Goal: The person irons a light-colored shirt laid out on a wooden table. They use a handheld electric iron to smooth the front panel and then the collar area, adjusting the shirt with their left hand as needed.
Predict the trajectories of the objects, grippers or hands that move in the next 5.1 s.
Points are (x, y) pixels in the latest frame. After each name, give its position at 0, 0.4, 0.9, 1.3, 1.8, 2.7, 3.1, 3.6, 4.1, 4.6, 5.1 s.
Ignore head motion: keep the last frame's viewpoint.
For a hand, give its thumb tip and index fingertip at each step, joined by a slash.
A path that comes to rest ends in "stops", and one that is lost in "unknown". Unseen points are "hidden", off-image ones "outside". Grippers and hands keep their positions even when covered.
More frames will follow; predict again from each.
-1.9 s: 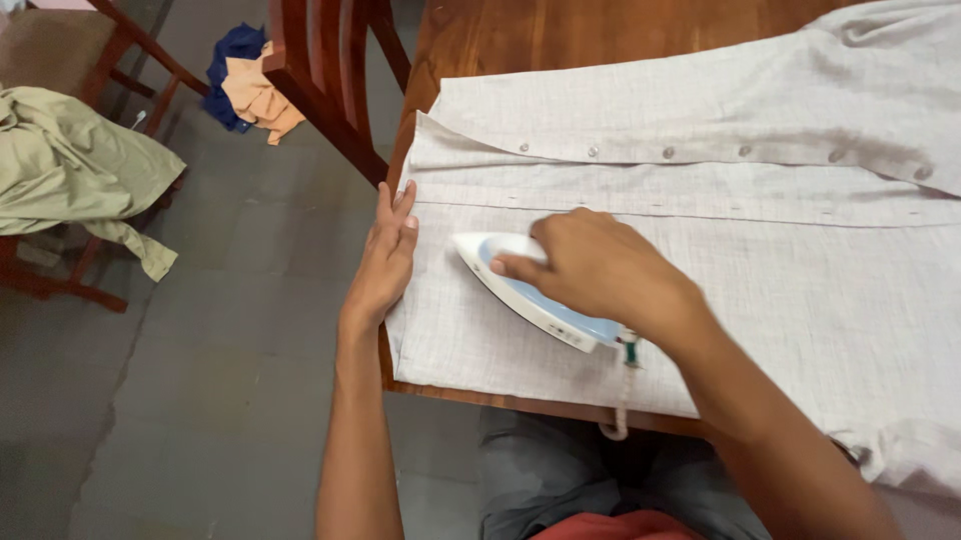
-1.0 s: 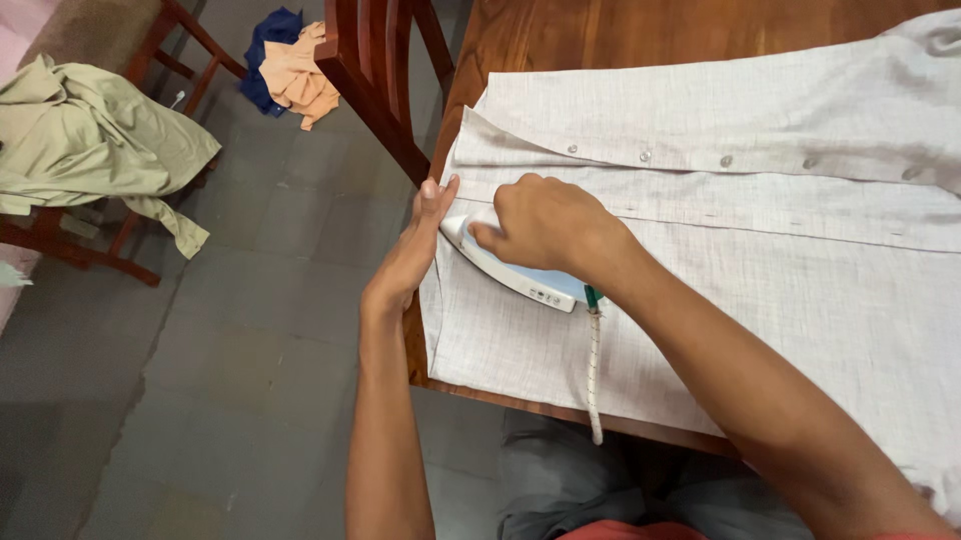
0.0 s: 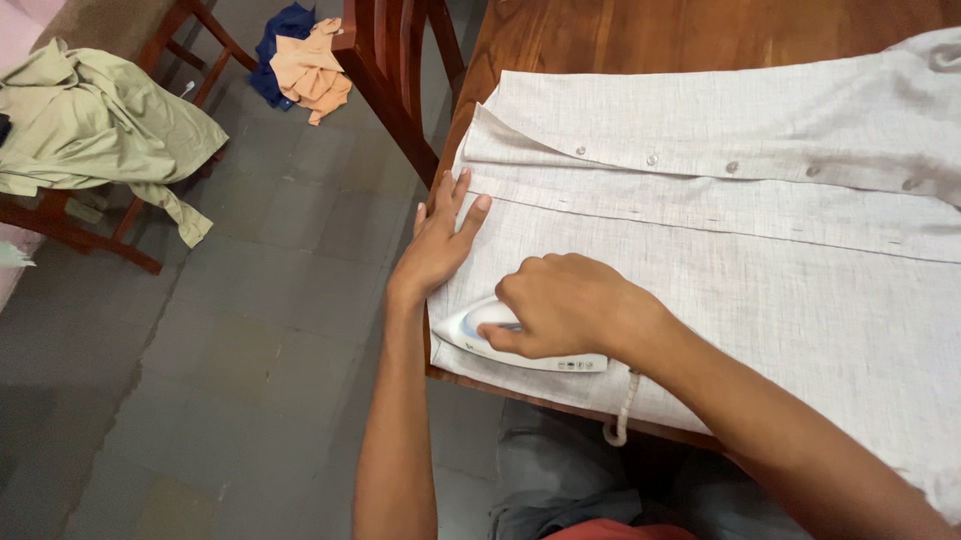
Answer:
white and blue electric iron: (522, 333) (529, 346) (549, 354) (600, 371) (690, 365) (798, 370) (806, 364) (831, 368) (840, 373) (917, 357) outside
left hand: (484, 200)/(463, 172) (504, 217)/(456, 169) (501, 218)/(468, 173) (502, 221)/(477, 177) (499, 220)/(475, 176) (496, 216)/(473, 173) (690, 288)/(689, 229) (728, 313)/(719, 253) (732, 320)/(718, 254) stops
right hand: (491, 333)/(546, 325) (495, 349)/(552, 340) (514, 356)/(561, 346) (574, 374)/(613, 366) (661, 358)/(707, 361) (771, 361)/(828, 369) (773, 358)/(804, 348) (799, 370)/(820, 338) (809, 386)/(830, 364) (888, 315)/(932, 342) outside

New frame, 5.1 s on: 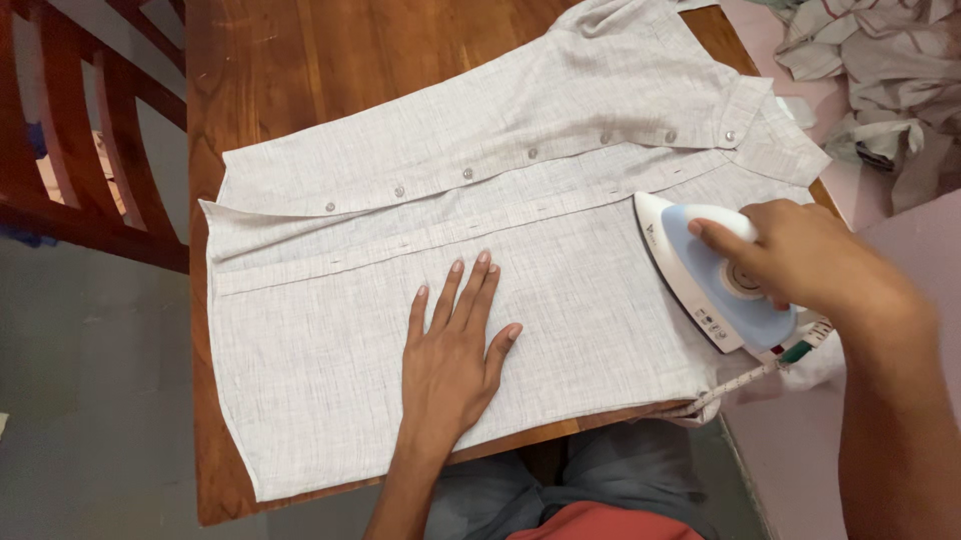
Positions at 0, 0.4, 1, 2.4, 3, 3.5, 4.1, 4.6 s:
white and blue electric iron: (715, 273) (734, 268) (754, 256) (754, 250) (763, 238) (719, 248) (747, 231) (751, 229)
left hand: (519, 326)/(489, 269) (520, 326)/(490, 269) (521, 329)/(491, 270) (589, 288)/(573, 207) (586, 282)/(571, 207) (581, 282)/(569, 209) (574, 275)/(567, 209) (560, 274)/(549, 209)
right hand: (699, 232)/(746, 267) (728, 219)/(779, 266) (750, 205)/(801, 267) (761, 196)/(801, 242) (771, 178)/(796, 242) (710, 201)/(754, 245) (749, 171)/(779, 229) (752, 169)/(783, 226)

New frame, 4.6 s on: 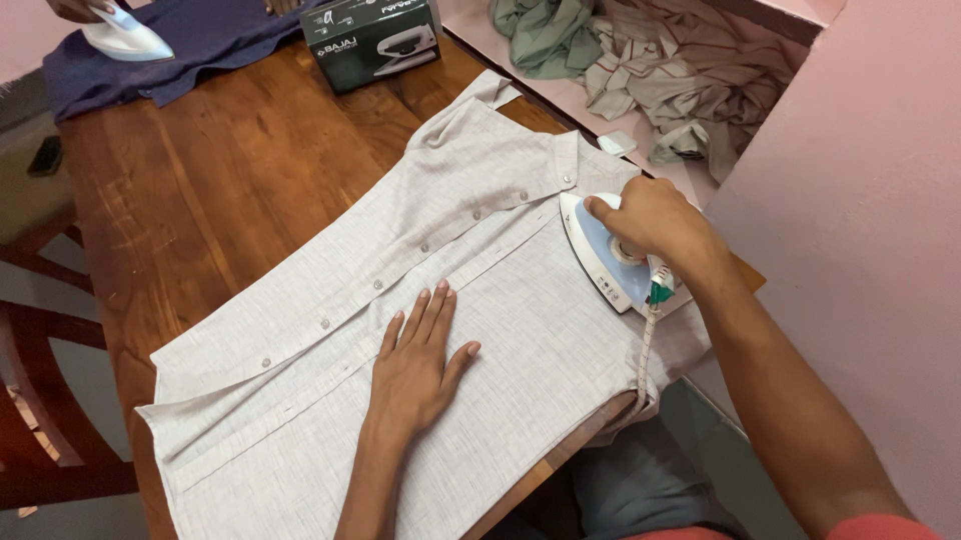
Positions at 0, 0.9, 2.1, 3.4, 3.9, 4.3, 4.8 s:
white and blue electric iron: (610, 249) (527, 330) (604, 251) stops
left hand: (476, 343)/(448, 291) (478, 355)/(443, 298) (488, 365)/(440, 299) (483, 362)/(443, 302) (426, 384)/(373, 330) (330, 418)/(292, 373) (231, 451)/(188, 422)
right hand: (588, 206)/(631, 239) (499, 300)/(547, 309) (581, 212)/(618, 238) (585, 217)/(620, 243) (585, 220)/(619, 243) (586, 220)/(614, 240) (584, 219)/(611, 242)

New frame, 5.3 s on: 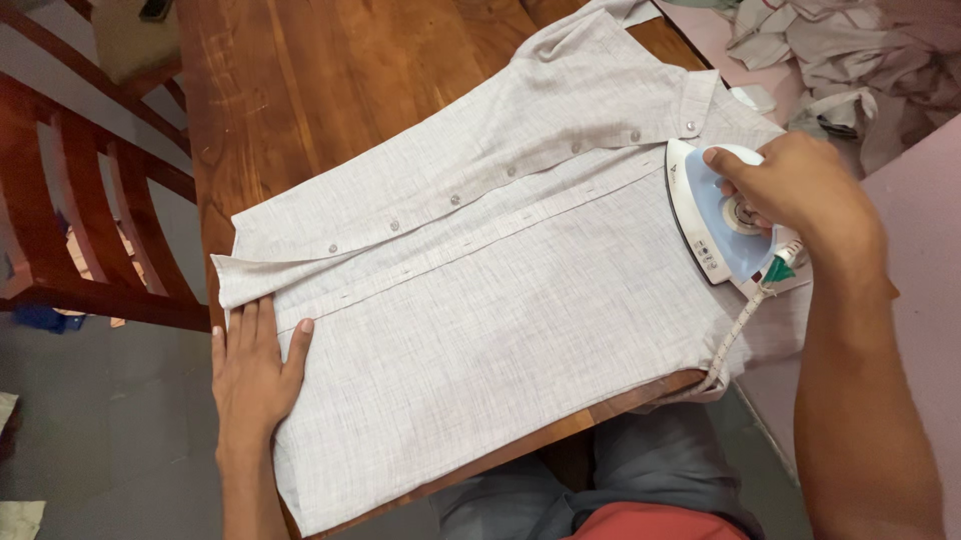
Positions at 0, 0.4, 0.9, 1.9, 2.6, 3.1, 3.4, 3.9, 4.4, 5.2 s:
white and blue electric iron: (721, 212) (723, 215) (708, 213) (368, 348) (383, 342) (457, 318) (489, 310) (536, 291) stops
left hand: (308, 323)/(261, 298) (309, 325)/(264, 299) (306, 326)/(260, 297) (285, 329)/(260, 302) (286, 329)/(262, 304) (287, 332)/(266, 308) (285, 335)/(263, 309) (285, 336)/(262, 312) (296, 331)/(277, 306) (478, 283)/(459, 232)
right hand: (709, 163)/(736, 196) (708, 177)/(758, 205) (678, 167)/(733, 199) (305, 327)/(345, 315) (327, 315)/(369, 304) (413, 292)/(458, 297) (446, 280)/(497, 296) (497, 257)/(546, 270) stops

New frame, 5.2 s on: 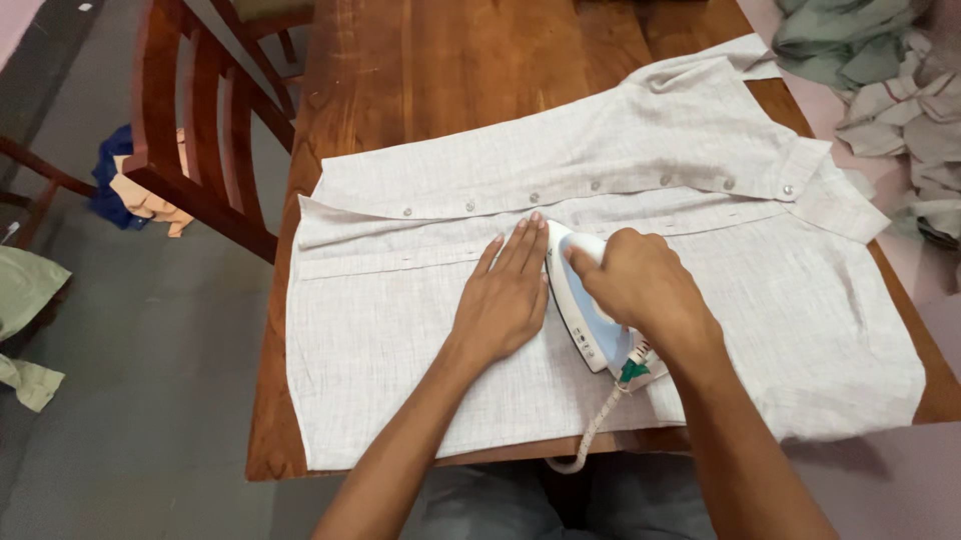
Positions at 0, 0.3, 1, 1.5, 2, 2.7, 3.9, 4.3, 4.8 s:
white and blue electric iron: (595, 297) (609, 298) (682, 299) (737, 288) (777, 271) (797, 281) (796, 278) stops
right hand: (569, 253)/(610, 284) (587, 251)/(628, 295) (665, 249)/(703, 300) (726, 240)/(771, 279) (771, 221)/(813, 269) (799, 228)/(836, 269) (789, 224)/(821, 274) (788, 221)/(826, 271) (785, 230)/(825, 271)

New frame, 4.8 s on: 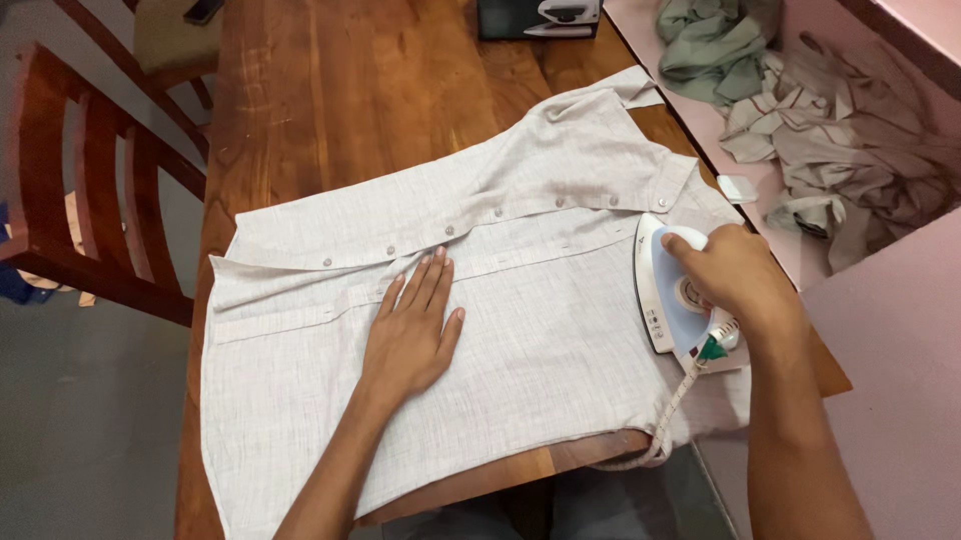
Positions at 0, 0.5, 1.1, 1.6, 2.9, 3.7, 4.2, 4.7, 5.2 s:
white and blue electric iron: (679, 288) (678, 289) (679, 295) (692, 295) (622, 305) (393, 403) (405, 384) (414, 382) (412, 395)
left hand: (458, 311)/(445, 260) (457, 310)/(443, 260) (458, 314)/(442, 263) (362, 344)/(321, 298) (264, 349)/(212, 315) (257, 353)/(206, 321) (258, 351)/(205, 318) unknown
right hand: (668, 242)/(709, 276) (665, 246)/(708, 282) (670, 249)/(707, 295) (682, 246)/(716, 291) (605, 272)/(643, 310) (354, 381)/(419, 398) (374, 360)/(432, 385) (380, 359)/(436, 387) (375, 381)/(433, 386)

